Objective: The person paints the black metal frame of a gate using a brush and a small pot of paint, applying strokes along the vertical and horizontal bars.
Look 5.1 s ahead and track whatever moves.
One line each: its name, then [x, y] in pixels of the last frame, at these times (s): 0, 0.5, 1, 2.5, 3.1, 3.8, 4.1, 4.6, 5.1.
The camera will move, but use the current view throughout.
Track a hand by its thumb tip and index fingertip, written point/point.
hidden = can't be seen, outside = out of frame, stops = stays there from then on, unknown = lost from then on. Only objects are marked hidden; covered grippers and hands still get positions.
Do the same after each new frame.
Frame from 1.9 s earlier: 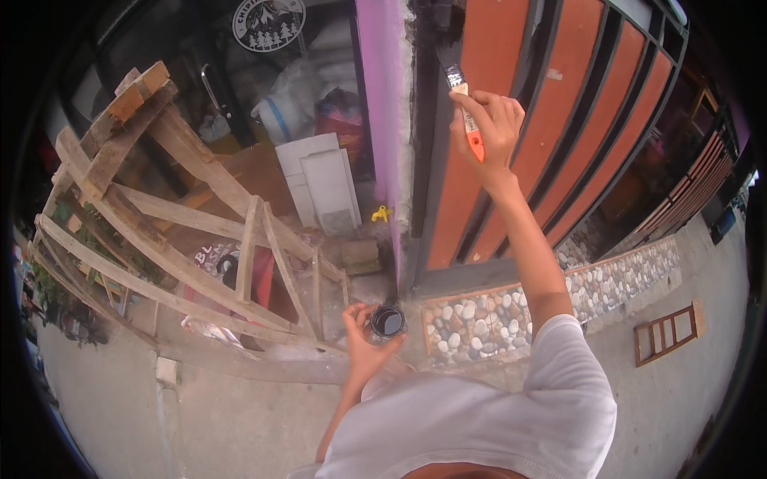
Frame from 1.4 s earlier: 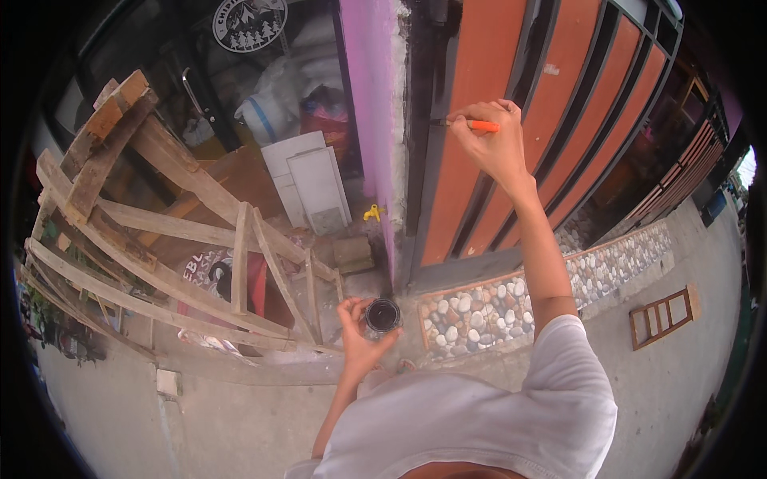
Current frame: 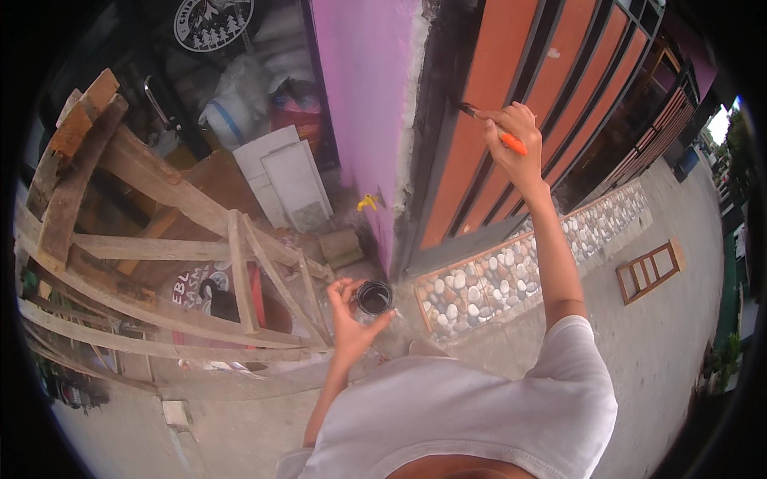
paintbrush with orange-tipped handle: [490, 126] [474, 146] [506, 62] [490, 116] [476, 159] [493, 130] [478, 150] [495, 137] [527, 75]
small pot of black paint: [373, 299] [376, 295] [402, 283] [404, 286] [409, 290] [411, 287] stops
left hand: [392, 313]/[350, 278] [398, 305]/[352, 276] [420, 294]/[373, 268] [425, 296]/[377, 269] [427, 298]/[380, 274] [429, 295]/[384, 272] [432, 293]/[387, 270] stops
right hand: [488, 122]/[481, 114] [478, 135]/[472, 132] [495, 64]/[492, 51] [486, 118]/[482, 109] [478, 153]/[472, 148] [486, 130]/[480, 125] [479, 146]/[475, 143] [490, 131]/[484, 126] [521, 73]/[515, 64]

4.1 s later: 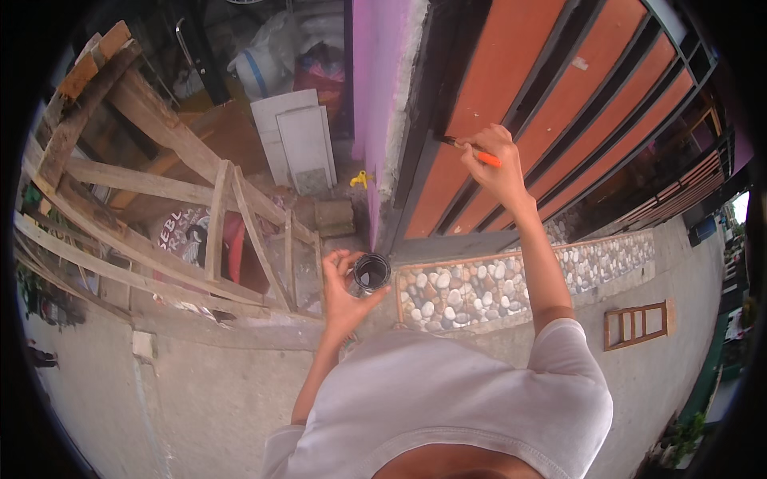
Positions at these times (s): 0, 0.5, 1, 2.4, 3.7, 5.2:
paintbrush with orange-tipped handle: [469, 148] [486, 137] [531, 73] [494, 106] [512, 91] [537, 53]
right hand: [470, 145]/[467, 140] [482, 129]/[477, 124] [525, 70]/[520, 59] [497, 89]/[489, 101] [512, 77]/[501, 79] [547, 42]/[529, 39]

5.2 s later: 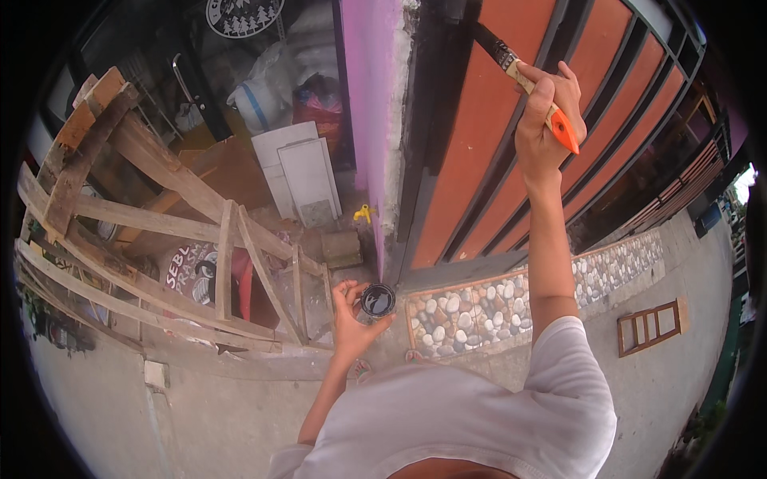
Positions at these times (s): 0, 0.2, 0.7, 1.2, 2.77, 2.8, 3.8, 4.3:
paintbrush with orange-tipped handle: [526, 83] [524, 75] [515, 94] [508, 118] [329, 344] [323, 347] [244, 343] [313, 304]
small pot of black paint: hidden [379, 307] [375, 305] [376, 297] [321, 354] [316, 358] [232, 355] [307, 326]
right hand: [534, 71]/[517, 69] [532, 65]/[515, 64] [525, 72]/[509, 78] [505, 85]/[490, 116] [475, 380]/[482, 345] [473, 393]/[484, 355] [199, 468]/[183, 425] [368, 330]/[379, 321]

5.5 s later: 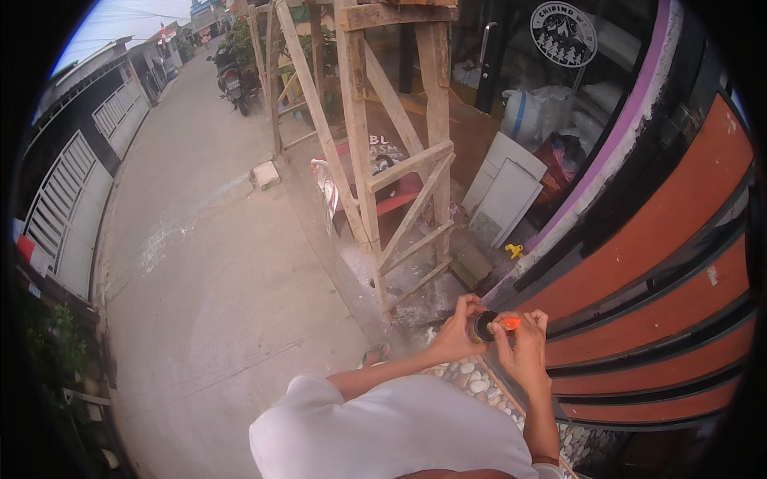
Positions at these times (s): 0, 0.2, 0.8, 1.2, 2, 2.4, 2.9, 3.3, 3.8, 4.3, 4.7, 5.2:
paintbrush with orange-tipped handle: [499, 326] [506, 333] [485, 354] [482, 349] [531, 355] [518, 363] [542, 356] [549, 361] [530, 363] [550, 344] [526, 346] [715, 248]
small pot of black paint: [483, 327] [485, 333] [473, 330] [457, 327] [484, 339] [496, 332] [497, 340] [496, 342] [498, 329] [498, 326] [496, 315] [486, 312]
left hand: [487, 345]/[474, 299] [489, 355]/[484, 309] [467, 357]/[486, 306] [449, 344]/[469, 299] [475, 355]/[493, 310] [487, 346]/[506, 302] [488, 358]/[506, 313] [490, 360]/[506, 314] [493, 348]/[505, 303] [491, 344]/[501, 299] [492, 335]/[499, 289] [485, 331]/[487, 288]
right hand: [494, 327]/[497, 323] [503, 334]/[509, 331] [471, 364]/[478, 360] [473, 352]/[479, 347] [534, 351]/[537, 352] [511, 374]/[517, 359] [542, 356]/[541, 352] [557, 359]/[556, 359] [525, 378]/[529, 363] [565, 345]/[558, 345] [525, 356]/[526, 344] [718, 258]/[714, 250]

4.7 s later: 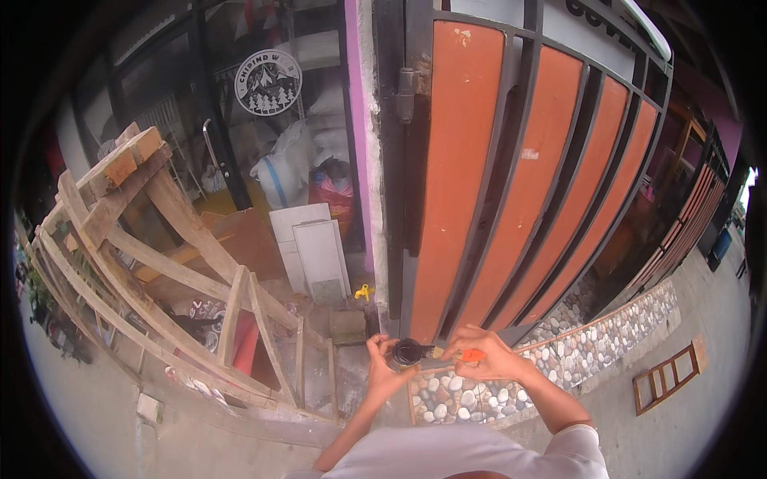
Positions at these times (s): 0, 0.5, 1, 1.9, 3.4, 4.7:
paintbrush with orange-tipped handle: [449, 353] [520, 151] [481, 73] [488, 91] [463, 165] [492, 70]
small pot of black paint: [405, 353] [396, 359] [388, 365] hidden [391, 372] [393, 369]
left hand: [420, 366]/[385, 336] [412, 370]/[377, 344] [404, 376]/[368, 351] unknown
right hand: [457, 359]/[448, 352] [530, 156]/[520, 152] [496, 66]/[485, 68] [492, 83]/[483, 86] [475, 159]/[466, 158] [495, 80]/[491, 68]

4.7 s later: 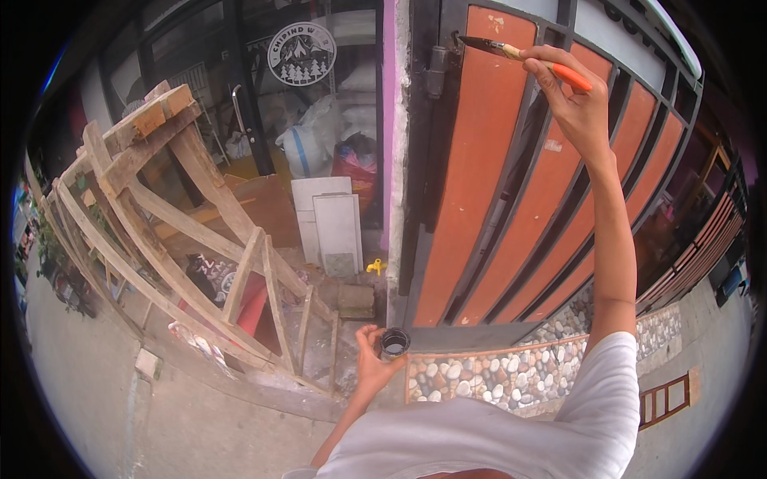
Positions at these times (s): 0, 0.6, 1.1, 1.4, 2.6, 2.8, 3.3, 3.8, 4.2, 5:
paintbrush with orange-tipped handle: [523, 56] [530, 20] [511, 53] outside outside [498, 6] [475, 125] [483, 135] [457, 204] [463, 183]
right hand: [525, 66]/[522, 56] [534, 34]/[529, 23] [510, 60]/[507, 49] outside outside [489, 5]/[496, 1] [471, 147]/[471, 123] [476, 153]/[471, 133] [454, 209]/[453, 195] [458, 191]/[456, 182]

